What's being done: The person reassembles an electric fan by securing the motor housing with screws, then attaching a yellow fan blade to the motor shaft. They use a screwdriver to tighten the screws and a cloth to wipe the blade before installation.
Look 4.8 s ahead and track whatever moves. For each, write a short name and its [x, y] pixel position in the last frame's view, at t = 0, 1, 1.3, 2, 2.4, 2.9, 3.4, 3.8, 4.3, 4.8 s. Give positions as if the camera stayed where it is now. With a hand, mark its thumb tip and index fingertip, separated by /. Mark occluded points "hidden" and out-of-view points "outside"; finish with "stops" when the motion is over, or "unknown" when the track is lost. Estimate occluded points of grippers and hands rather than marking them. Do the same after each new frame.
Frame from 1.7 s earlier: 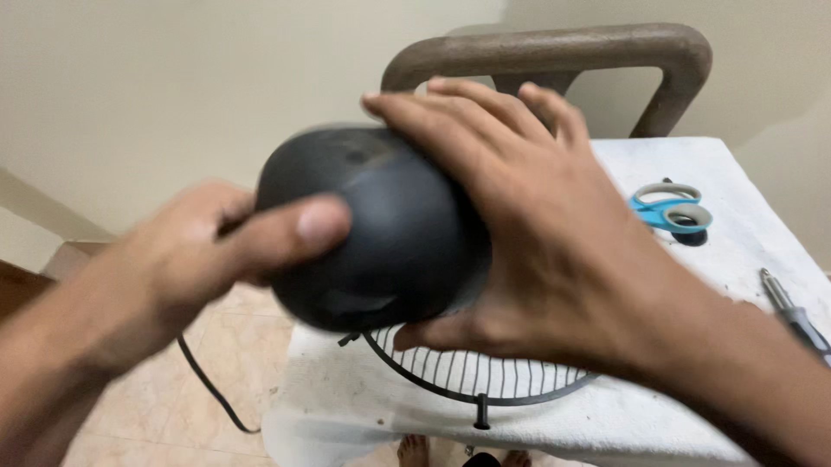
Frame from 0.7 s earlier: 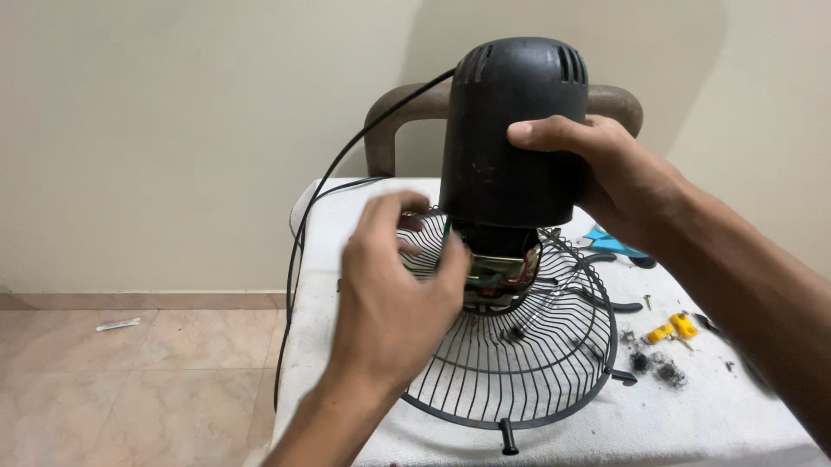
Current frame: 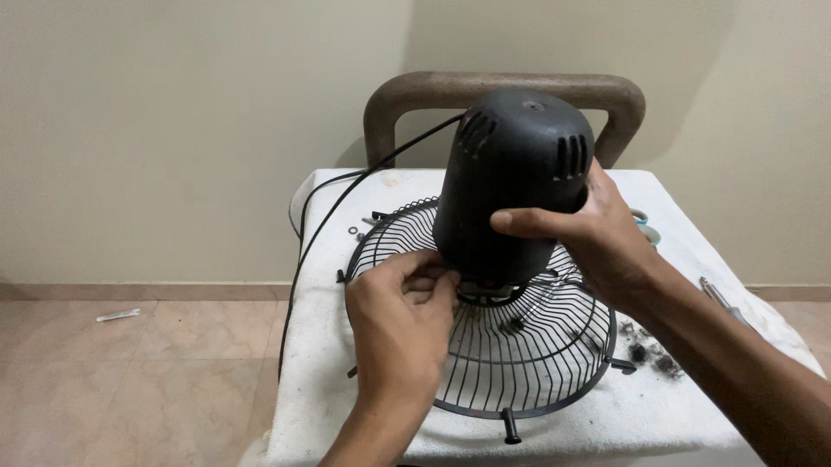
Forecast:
black fan motor housing: [512, 185] [514, 203] [515, 211] [510, 225] [520, 233] [521, 240] [516, 244] [504, 240] stops
left hand: [453, 276]/[449, 258] [563, 248]/[494, 182] [566, 262]/[497, 183] [555, 255]/[495, 193] [557, 279]/[498, 198] [557, 297]/[493, 198] [556, 310]/[495, 200] [547, 303]/[484, 193] stops
right hand: [508, 228]/[522, 150] [487, 293]/[543, 163] [484, 283]/[547, 169] [489, 290]/[540, 178] [488, 299]/[555, 186] [491, 303]/[562, 197] [484, 314]/[561, 193] [493, 306]/[535, 189] [482, 311]/[540, 186] [486, 304]/[539, 185]

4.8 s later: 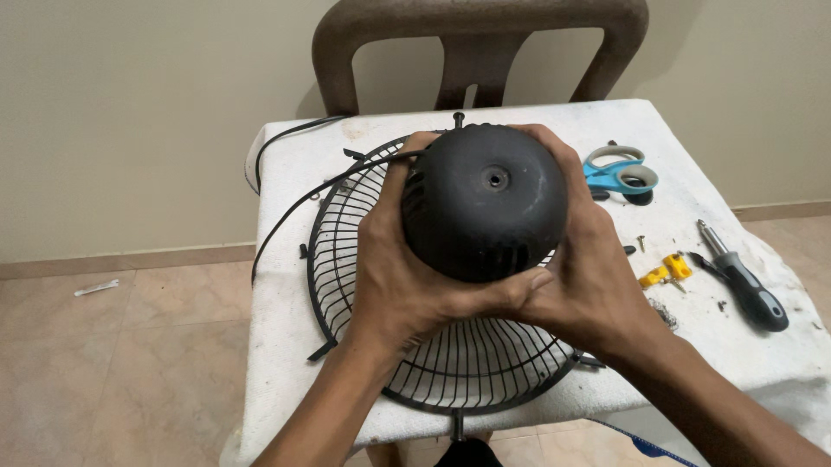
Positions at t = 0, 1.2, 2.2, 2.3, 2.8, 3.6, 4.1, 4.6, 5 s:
black fan motor housing: [484, 204] [487, 195] [496, 205] [496, 205] [496, 205] [496, 205] [496, 205] [495, 191] [491, 186]
long metal screw: hidden hidden hidden hidden [336, 160] [552, 17] [570, 61] [574, 91] [516, 121]
blue-handled scissors: [610, 174] [607, 171] [654, 183] [654, 183] [654, 183] [654, 183] [654, 183] [654, 183] hidden
left hand: [535, 285]/[463, 149] [547, 267]/[460, 143] [357, 198]/[357, 224] [291, 113]/[307, 150] [325, 158]/[330, 152] [525, 63]/[534, 39] [515, 106]/[497, 78] [551, 275]/[449, 146] [570, 260]/[467, 125]
right hand: [467, 282]/[524, 132] [636, 199]/[627, 172] [607, 104]/[614, 90] [572, 87]/[537, 85] [489, 75]/[467, 97] [568, 64]/[552, 8] [612, 63]/[612, 29] [614, 78]/[616, 40] [547, 108]/[556, 75]

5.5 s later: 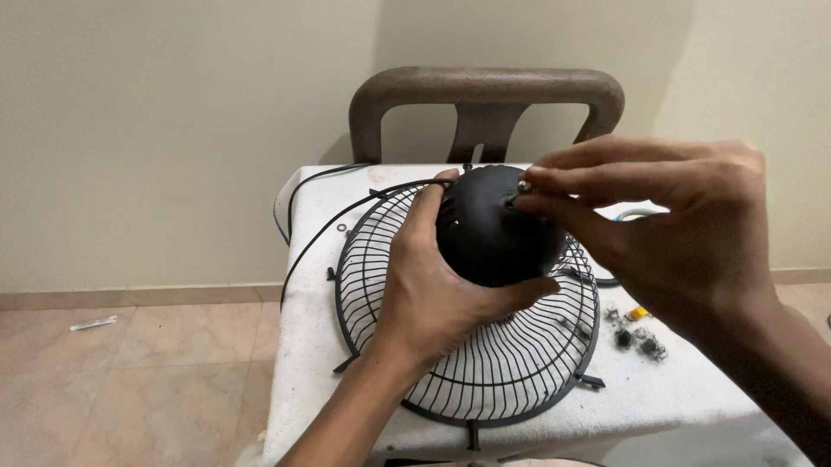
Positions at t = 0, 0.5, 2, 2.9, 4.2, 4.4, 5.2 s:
right hand: [539, 206]/[543, 186] [531, 203]/[530, 183] [521, 214]/[522, 191] [506, 223]/[538, 195] [517, 202]/[531, 192] [508, 208]/[520, 181] [523, 213]/[514, 187]

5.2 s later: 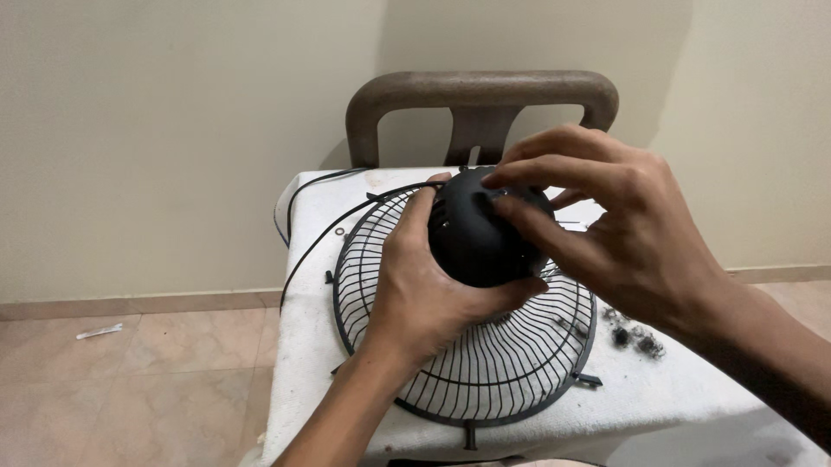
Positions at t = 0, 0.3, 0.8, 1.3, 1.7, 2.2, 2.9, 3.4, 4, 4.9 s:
black fan motor housing: [488, 228] [488, 228] [486, 229] [489, 234] [498, 243] [508, 249] stops
black and grey screwdriver: [734, 345] [734, 345] [734, 345] [734, 345] [734, 345] [748, 271] [631, 72] [571, 77] [579, 75] [557, 84]
left hand: [542, 290]/[470, 196] [544, 288]/[472, 195] [543, 286]/[470, 201] [540, 288]/[473, 204] [526, 256]/[438, 234] [512, 197]/[514, 193] [541, 224]/[508, 186] [538, 215]/[509, 179] [507, 200]/[504, 191] [526, 192]/[501, 153]
right hand: [509, 212]/[499, 187] [512, 205]/[506, 192] [503, 198]/[501, 190] [512, 198]/[499, 191] [629, 200]/[635, 167] [735, 275]/[760, 272] [635, 54]/outside [582, 79]/outside [590, 82]/outside [561, 104]/outside

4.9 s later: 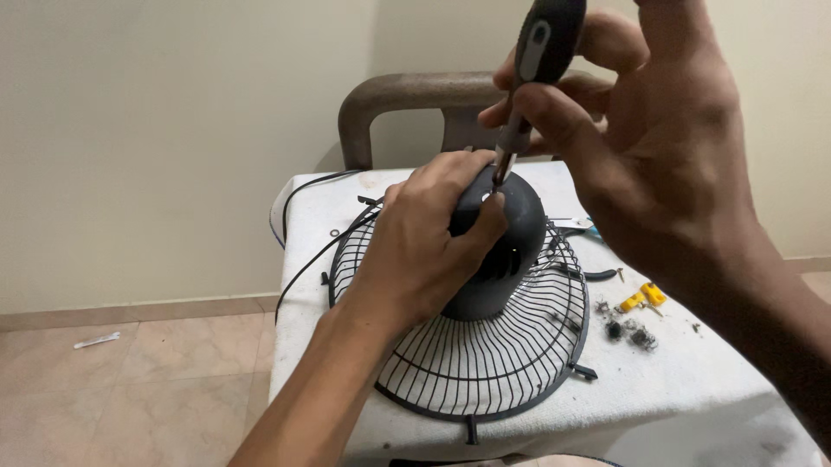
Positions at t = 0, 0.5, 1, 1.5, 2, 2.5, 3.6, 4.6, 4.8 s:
long metal screw: [493, 192] [497, 183] [500, 174] [503, 164] [501, 161] hidden hidden hidden hidden
black and grey screwdriver: hidden [519, 44] [489, 19] [513, 18] [537, 8] [550, 21] [502, 19] outside [724, 183]
left hand: [513, 190]/[489, 152] [485, 180]/[472, 200] [498, 160]/[480, 142] [502, 122]/[502, 133] [511, 131]/[526, 135] [495, 122]/[517, 146] [476, 126]/[501, 139] [498, 149]/[489, 140] [492, 146]/[476, 153]
right hand: [544, 102]/outside [522, 79]/outside [501, 50]/outside [487, 41]/outside [548, 13]/outside [525, 23]/outside [468, 15]/outside outside [690, 150]/[706, 138]

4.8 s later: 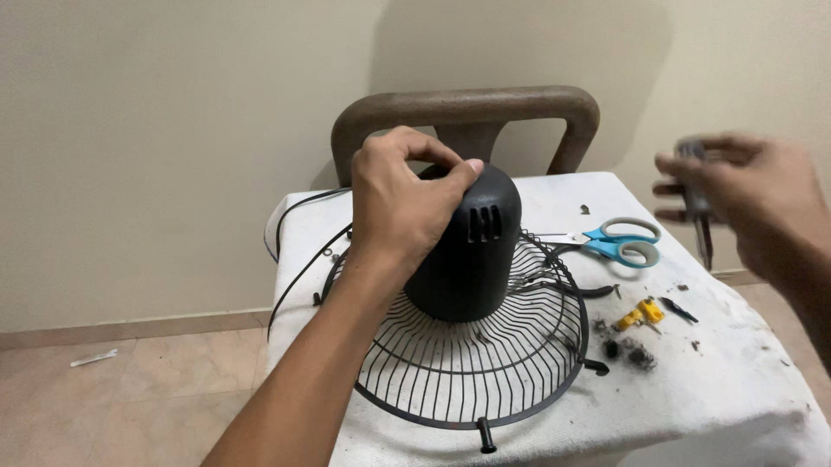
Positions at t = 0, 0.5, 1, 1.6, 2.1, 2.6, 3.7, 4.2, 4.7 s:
black and grey screwdriver: [696, 197] [663, 311] [666, 324] stops
clear tester screwdriver: hidden hidden hidden hidden [601, 310] [714, 159] [501, 77] [482, 66] [447, 66]
left hand: [477, 165]/[463, 172] [468, 168]/[462, 180] [451, 172]/[449, 185] [454, 175]/[451, 180] [453, 176]/[449, 180] [448, 174]/[453, 172] [442, 173]/[461, 162] stops
right hand: [671, 164]/[687, 153] [635, 279]/[663, 263] [587, 262]/[584, 260] [590, 329]/[585, 310] [574, 316]/[577, 300] [718, 195]/[708, 200] [488, 106]/[474, 96] [474, 109]/[464, 96] [452, 117]/[465, 107]

